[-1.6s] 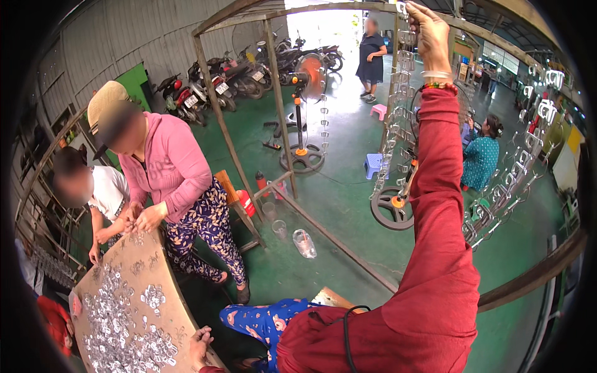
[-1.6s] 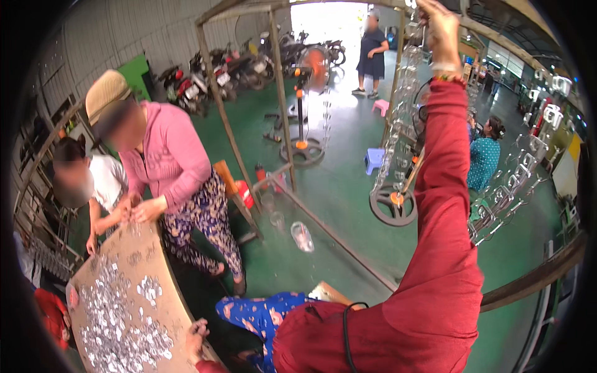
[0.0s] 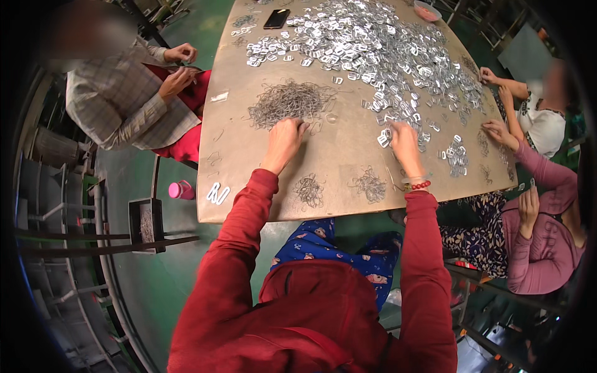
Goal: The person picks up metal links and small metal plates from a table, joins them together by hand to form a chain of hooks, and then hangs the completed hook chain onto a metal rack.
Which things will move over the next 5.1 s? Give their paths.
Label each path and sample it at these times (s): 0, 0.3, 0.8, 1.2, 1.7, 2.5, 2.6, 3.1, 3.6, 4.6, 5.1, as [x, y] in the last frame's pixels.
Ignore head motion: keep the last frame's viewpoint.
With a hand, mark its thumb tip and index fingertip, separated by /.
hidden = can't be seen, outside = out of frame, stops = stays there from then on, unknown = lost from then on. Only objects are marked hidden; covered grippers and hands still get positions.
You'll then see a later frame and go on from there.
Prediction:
short chain of metal plates and hooks: [384, 138] [384, 138] [368, 165] [379, 184] [382, 190] [376, 194] [373, 197] [381, 198] [382, 195] [407, 217] [399, 215]
small slotted metal plate: hidden hidden hidden hidden [399, 155] [404, 177] [397, 178] [393, 189] [389, 190] hidden hidden
left hand: [305, 128]/[300, 129] [308, 132]/[307, 127] [359, 168]/[358, 165] [377, 184]/[376, 180] [381, 191]/[381, 186] [379, 200]/[379, 193] [377, 200]/[376, 194] [380, 202]/[380, 197] [371, 198]/[372, 188] [405, 215]/[405, 207] [394, 214]/[396, 211]
right hand: [396, 125]/[393, 117] [385, 144]/[384, 130] [377, 168]/[377, 159] [378, 189]/[381, 179] [401, 157]/[403, 144] [402, 178]/[403, 169] [398, 182]/[400, 169] [394, 191]/[397, 183] [395, 197]/[398, 189] [409, 220]/[413, 213] [427, 171]/[424, 167]

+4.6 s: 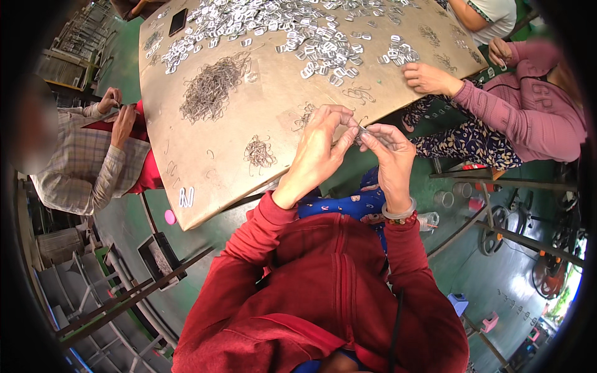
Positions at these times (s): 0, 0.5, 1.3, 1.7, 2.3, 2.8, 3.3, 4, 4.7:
short chain of metal plates and hooks: [359, 133] [345, 135] [367, 123] [356, 131] [351, 138] [368, 145] [366, 142] [353, 139] [364, 145]
small slotted metal plate: hidden hidden hidden hidden hidden hidden hidden [350, 87] [367, 130]
left hand: [354, 131]/[350, 124] [338, 136]/[339, 132] [358, 134]/[356, 128] [297, 99]/[290, 87] [265, 73]/[265, 74] [357, 144]/[359, 139] [359, 146]/[360, 139] [349, 146]/[350, 139] [359, 154]/[356, 147]
right hand: [364, 135]/[367, 127] [368, 80]/[364, 78] [377, 123]/[378, 111] [372, 132]/[373, 122] [364, 143]/[359, 134] [371, 151]/[372, 143] [371, 144]/[370, 139] [354, 90]/[352, 81] [373, 137]/[375, 127]

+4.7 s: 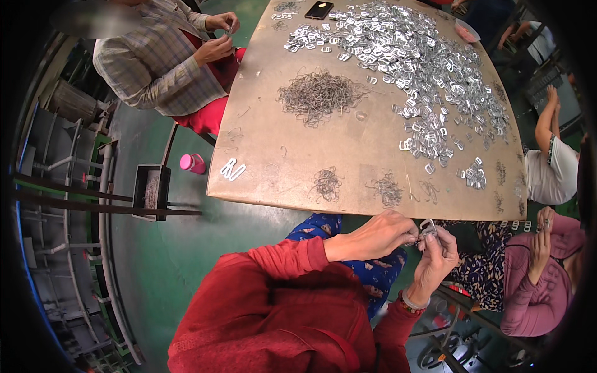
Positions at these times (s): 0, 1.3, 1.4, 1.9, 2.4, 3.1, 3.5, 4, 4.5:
short chain of metal plates and hooks: [418, 237] [410, 244] [408, 243] [406, 238] [403, 233] [399, 238] [400, 239] [411, 240] [404, 231]
small slotted metal plate: hidden [435, 170] [435, 170] [435, 170] [432, 168] [433, 168] [440, 165] [449, 186] [428, 218]
left hand: [411, 241]/[412, 234] [405, 246]/[406, 239] [405, 246]/[406, 238] [399, 237]/[401, 235] [397, 234]/[400, 231] [394, 239]/[396, 238] [395, 238]/[399, 237] [405, 239]/[408, 237] [405, 229]/[406, 226]
right hand: [428, 235]/[434, 230] [407, 246]/[414, 242] [406, 246]/[412, 242] [433, 171]/[435, 167] [424, 171]/[431, 158] [426, 170]/[433, 150] [431, 172]/[433, 155] [443, 188]/[445, 172] [422, 212]/[420, 198]

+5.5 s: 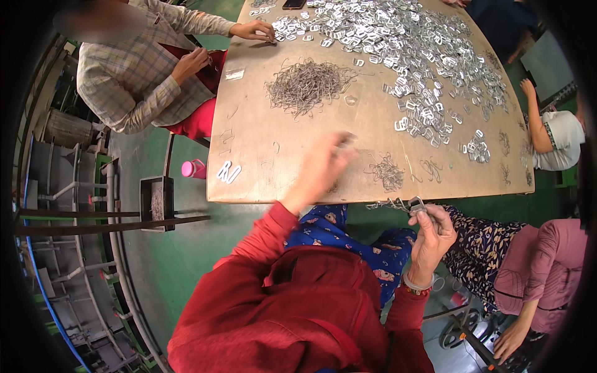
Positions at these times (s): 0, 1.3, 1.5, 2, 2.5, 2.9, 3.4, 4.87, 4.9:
short chain of metal plates and hooks: [399, 205] [418, 217] [420, 215] [414, 216] [424, 201] [433, 200] [423, 208] [425, 221] [425, 218]
small slotted metal plate: hidden hidden hidden [447, 143] [440, 171] [441, 197] [435, 208] hidden hidden
left hand: [353, 153]/[349, 145] [409, 220]/[412, 213] [414, 218]/[418, 212] [409, 215]/[411, 212] [420, 202]/[423, 200] [423, 208]/[425, 201] [339, 87]/[335, 87] [418, 226]/[420, 222] [419, 225]/[420, 221]
right hand: [421, 212]/[426, 207] [417, 221]/[421, 214] [418, 221]/[424, 214] [447, 145]/[451, 133] [447, 176]/[446, 164] [442, 204]/[447, 196] [437, 216]/[443, 209] [435, 144]/[438, 135] [434, 145]/[439, 137]

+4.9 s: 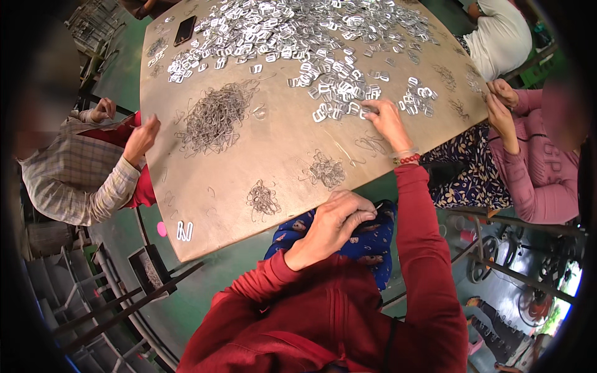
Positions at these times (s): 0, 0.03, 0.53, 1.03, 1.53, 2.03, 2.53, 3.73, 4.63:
short chain of metal plates and hooks: [375, 209] [374, 206] [386, 186] [375, 185] [374, 191] [399, 204] [386, 211] [390, 201] [371, 197]
small slotted metal plate: [365, 113] [363, 112] [391, 180] [384, 182] [384, 192] hidden hidden hidden hidden
left hand: [370, 216]/[369, 212] [370, 216]/[370, 211] [382, 196]/[380, 191] [338, 152]/[334, 133] [284, 85]/[283, 82] [390, 214]/[392, 207] [377, 214]/[379, 208] [381, 210]/[380, 203] [256, 109]/[256, 107]
right hand: [369, 114]/[369, 103] [369, 115]/[371, 105] [394, 184]/[396, 173] [390, 188]/[393, 179] [392, 198]/[394, 189] [399, 207]/[404, 199] [393, 149]/[391, 140] [402, 203]/[405, 193] [396, 199]/[399, 189]

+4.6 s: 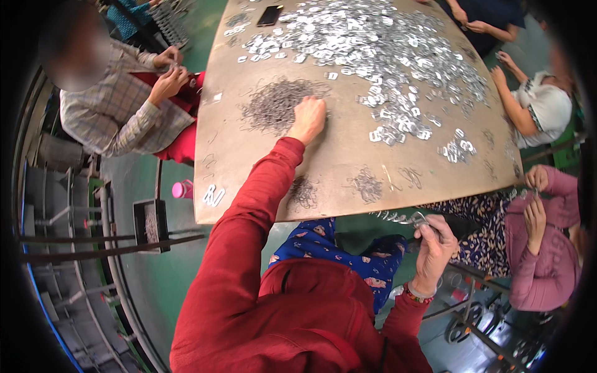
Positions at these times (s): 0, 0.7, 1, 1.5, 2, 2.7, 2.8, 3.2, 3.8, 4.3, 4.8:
short chain of metal plates and hooks: [401, 218] [405, 229] [405, 222] [407, 226] [401, 235] [401, 265] [400, 265] [398, 260] [408, 227] [387, 225] [414, 221]
small slotted metal plate: hidden hidden hidden hidden hidden [406, 143] [407, 143] [412, 136] [414, 223] [417, 224] [427, 212]
left hand: [316, 112]/[316, 110] [395, 238]/[399, 231] [395, 230]/[397, 223] [403, 227]/[405, 221] [395, 240]/[396, 234] [395, 263]/[395, 259] [394, 263]/[395, 259] [394, 259]/[395, 255] [401, 237]/[401, 230] [350, 178]/[347, 162] [280, 113]/[278, 110]
right hand: [421, 226]/[427, 218] [404, 231]/[409, 225] [407, 228]/[412, 224] [433, 215]/[431, 209] [399, 130]/[403, 122] [409, 142]/[409, 137] [410, 140]/[410, 136] [414, 138]/[414, 129] [417, 232]/[422, 220] [418, 234]/[426, 226] [431, 220]/[436, 210]

